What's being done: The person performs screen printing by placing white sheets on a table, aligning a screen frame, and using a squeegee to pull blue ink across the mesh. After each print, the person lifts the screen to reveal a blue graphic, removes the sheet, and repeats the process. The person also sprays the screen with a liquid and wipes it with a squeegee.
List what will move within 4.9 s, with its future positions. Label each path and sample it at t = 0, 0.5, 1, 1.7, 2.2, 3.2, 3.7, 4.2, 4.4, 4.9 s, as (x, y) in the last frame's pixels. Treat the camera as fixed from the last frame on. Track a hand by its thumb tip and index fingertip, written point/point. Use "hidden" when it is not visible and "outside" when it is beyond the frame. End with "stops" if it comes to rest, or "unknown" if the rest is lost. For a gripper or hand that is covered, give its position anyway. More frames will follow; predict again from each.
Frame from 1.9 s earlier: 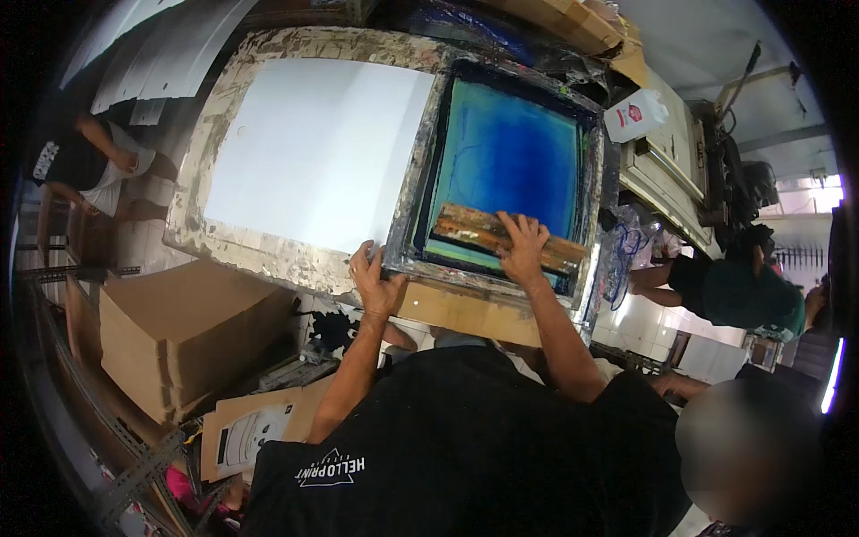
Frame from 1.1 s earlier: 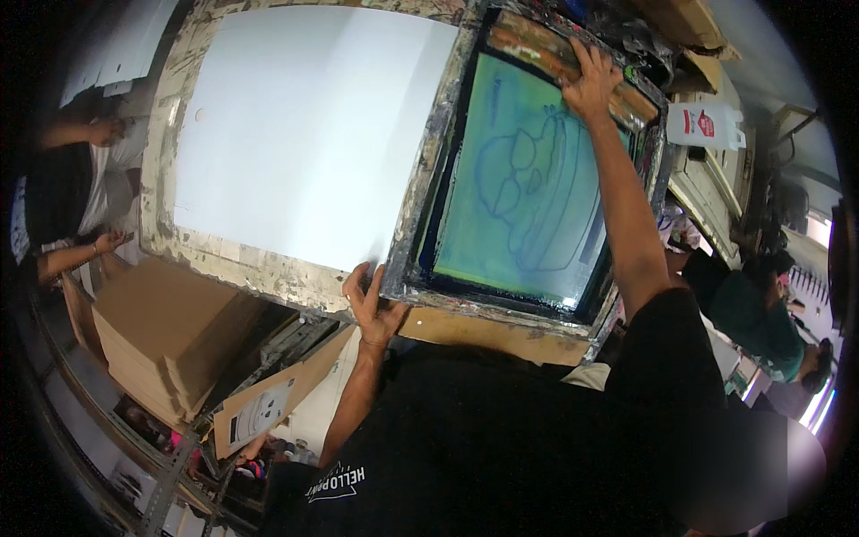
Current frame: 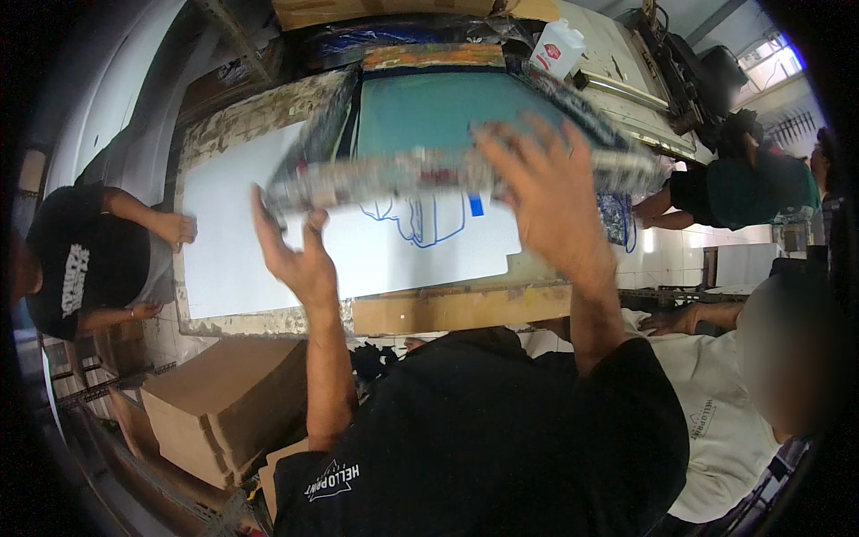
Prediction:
screen printing frame with green mesh: (450, 124) (438, 56) (441, 59) (424, 55) (424, 47) (437, 37) (435, 31) (447, 27) (448, 26) (445, 10)
white cardboard sheet: hidden hidden hidden (232, 377) (218, 359) (210, 269) (279, 236) (316, 253) (344, 254) (364, 237)
left hand: (316, 204)/(257, 190) (206, 380)/(186, 387) (198, 411)/(183, 430) (201, 379)/(189, 382) (182, 392)/(176, 390) (286, 366)/(282, 350) (433, 255)/(435, 249) (474, 282)/(480, 263) (521, 300)/(523, 265) (417, 208)/(372, 173)
right hand: (504, 190)/(477, 130) (531, 61)/outside (515, 61)/outside (559, 49)/(540, 5) (555, 39)/outside (537, 11)/outside (519, 1)/outside outside outside outside

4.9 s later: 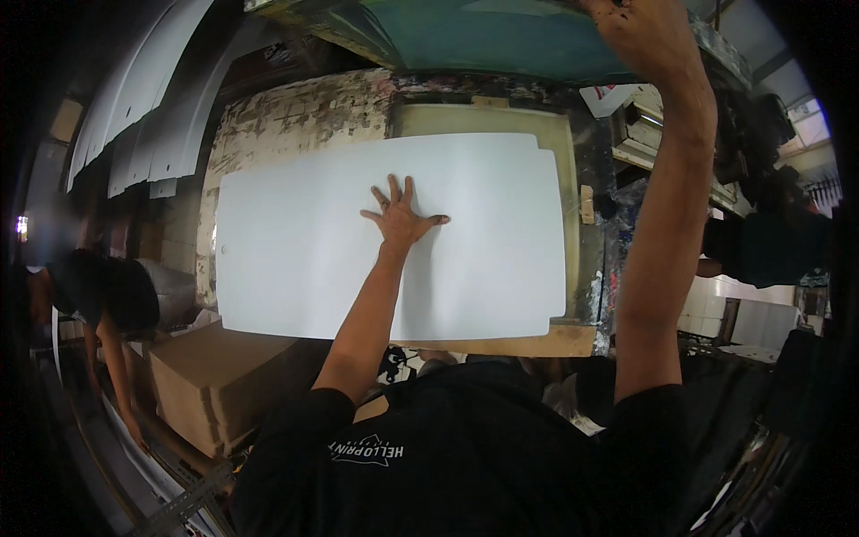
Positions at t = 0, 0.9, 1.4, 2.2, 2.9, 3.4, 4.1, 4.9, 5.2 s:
wooden squeegee: hidden hidden hidden hidden (473, 81) (485, 81) (490, 140) (484, 287) (494, 272)
screen printing frame with green mesh: (497, 34) (506, 31) (476, 28) (483, 88) (488, 191) (487, 189) (483, 191) (488, 192) (500, 199)
white cardboard sheet: (392, 239) (409, 208) (405, 210) (311, 202) stops
left hand: (447, 223)/(407, 181) (459, 190)/(436, 139) (470, 190)/(446, 139) (451, 160)/(389, 131) (399, 297)/(370, 277) (406, 310)/(368, 285) (402, 305)/(373, 280) (404, 295)/(375, 273) (404, 295)/(376, 275)
right hand: outside outside outside (573, 126)/(556, 55) (499, 210)/(508, 165) (478, 87)/(469, 57) (483, 146)/(472, 130) (495, 273)/(473, 243) (490, 274)/(474, 234)

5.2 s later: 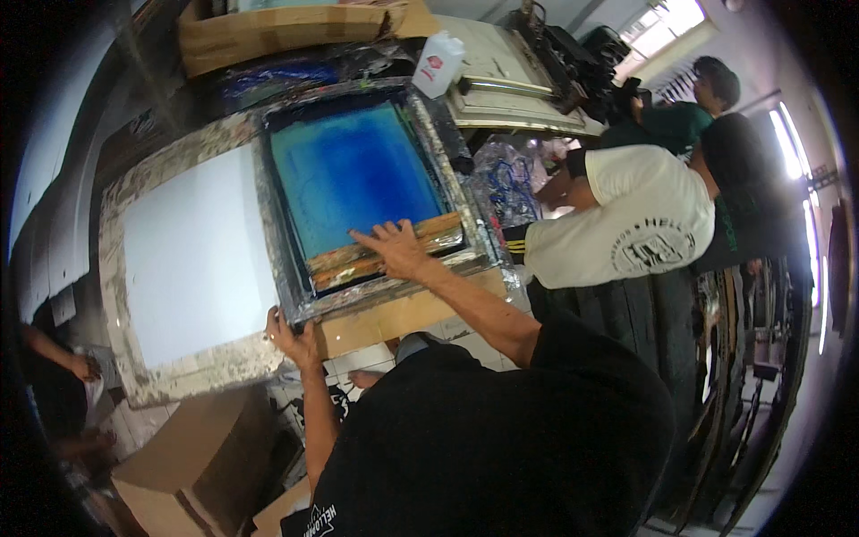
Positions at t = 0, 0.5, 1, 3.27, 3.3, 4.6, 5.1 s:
wooden squeegee: (387, 251) (368, 218) (338, 143) hidden hidden hidden hidden
screen printing frame with green mesh: (369, 195) (356, 190) (358, 199) (324, 78) (320, 76) (340, 66) (331, 61)
white cardboard sheet: hidden hidden hidden hidden hidden (164, 437) (120, 491)
left hand: (314, 315)/(282, 306) (318, 321)/(289, 313) (319, 331)/(291, 317) (171, 465)/(156, 484) (171, 454)/(153, 472) (158, 459)/(158, 459) (171, 526)/(161, 526)
right hand: (384, 263)/(357, 231) (376, 233)/(356, 205) (346, 155)/(328, 125) (452, 60)/(430, 20) (454, 56)/(432, 15) (474, 46)/(457, 13) (461, 40)/(445, 9)

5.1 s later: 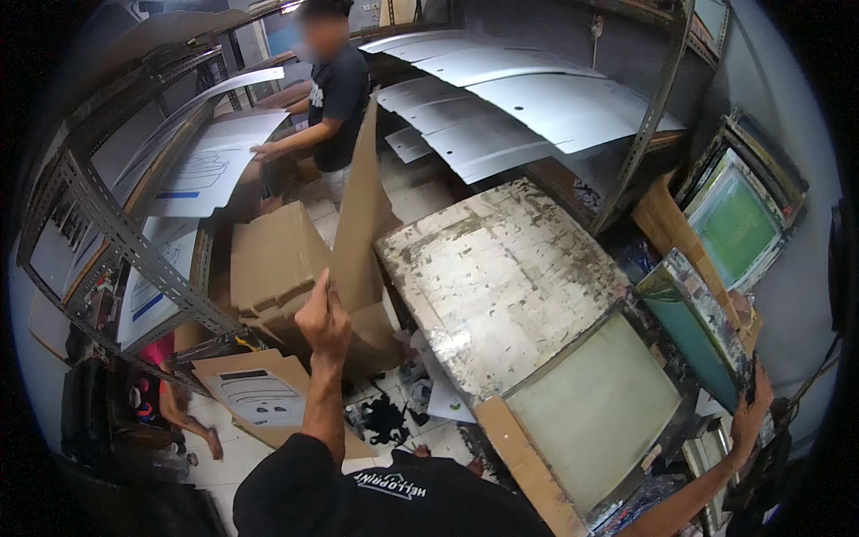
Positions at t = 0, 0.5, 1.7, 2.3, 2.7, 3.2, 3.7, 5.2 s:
screen printing frame with green mesh: (698, 329) (698, 326) (708, 323) (704, 316) (707, 315) (717, 324) (707, 325) (618, 404)
white cardboard sheet: (360, 235) (465, 302) (621, 340) (514, 365) (549, 364) (560, 366) (553, 365) (517, 300)
left hand: (330, 284)/(328, 271) (494, 412)/(508, 403) (463, 508)/(602, 383) (542, 380)/(535, 339) (582, 389)/(583, 349) (593, 383)/(594, 343) (596, 386)/(596, 345) (527, 421)/(520, 381)
right hand: (746, 390)/(757, 363) (752, 383)/(761, 353) (754, 385)/(766, 349) (757, 388)/(768, 355) (762, 383)/(769, 351) (764, 383)/(774, 351) (762, 381)/(770, 352) (666, 365)/(686, 338)

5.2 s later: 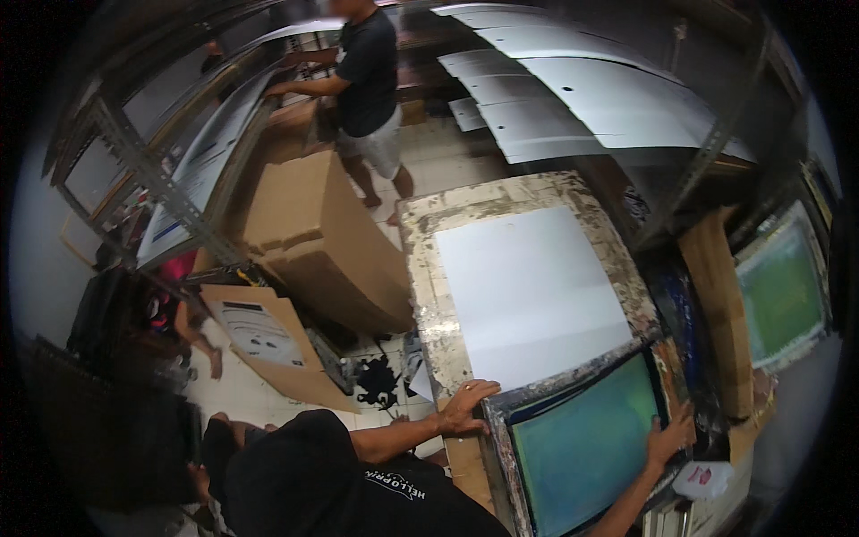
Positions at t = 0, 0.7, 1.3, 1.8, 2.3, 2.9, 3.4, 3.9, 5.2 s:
wooden squeegee: (682, 430) (677, 421) (675, 399) (654, 411) (538, 484) (535, 482) (563, 463) (631, 412) (685, 414)
screen printing frame with green mesh: (591, 450) (588, 450) (586, 441) (580, 445) (590, 444) (588, 443) (590, 437) (580, 440) (622, 452)
left hand: (490, 432)/(498, 388) (486, 437)/(492, 388) (484, 422)/(486, 386) (482, 432)/(487, 388) (488, 425)/(494, 388) (486, 427)/(498, 391) (478, 422)/(490, 396) (471, 426)/(486, 398) (527, 400)/(532, 364)
right hand: (661, 423)/(691, 402) (668, 401)/(683, 384) (665, 403)/(675, 389) (643, 412)/(653, 397) (538, 485)/(549, 470) (535, 486)/(561, 461) (549, 475)/(579, 457) (622, 431)/(648, 409) (559, 532)/(592, 501)

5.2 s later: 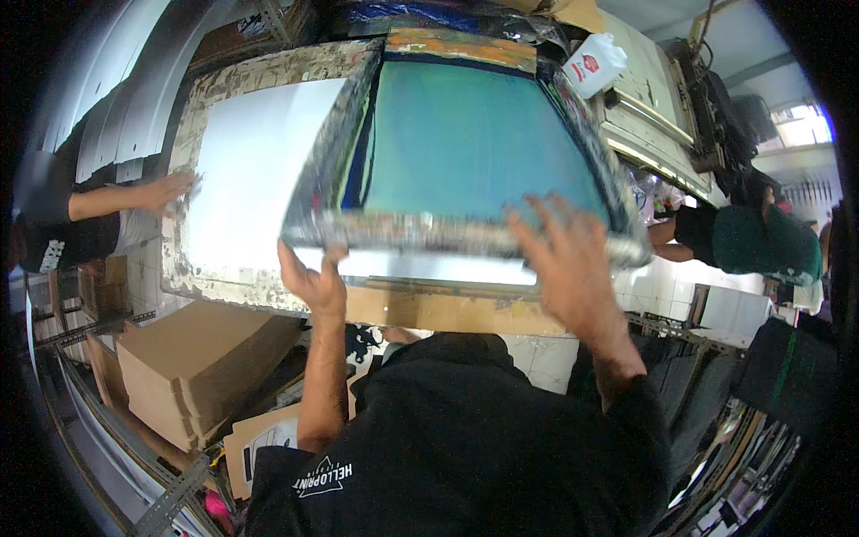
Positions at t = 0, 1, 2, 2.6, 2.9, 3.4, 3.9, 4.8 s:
screen printing frame with green mesh: (463, 148) (462, 36) (464, 41) (480, 33) (475, 27) (467, 9) (487, 17) (522, 9)
white cardboard sheet: hidden hidden (165, 357) (174, 341) (132, 363) (209, 269) (339, 234) (375, 185)
left hand: (341, 239)/(299, 221) (189, 355)/(169, 370) (179, 346)/(160, 350) (162, 347)/(157, 349) (139, 381)/(123, 377) (353, 311)/(348, 289) (515, 333)/(530, 299) (430, 163)/(385, 127)
right hand: (534, 263)/(509, 212) (634, 76)/(620, 21) (616, 64)/(601, 18) (644, 78)/(629, 23) (640, 63)/(628, 12) (631, 44)/outside (628, 45)/outside (639, 55)/outside

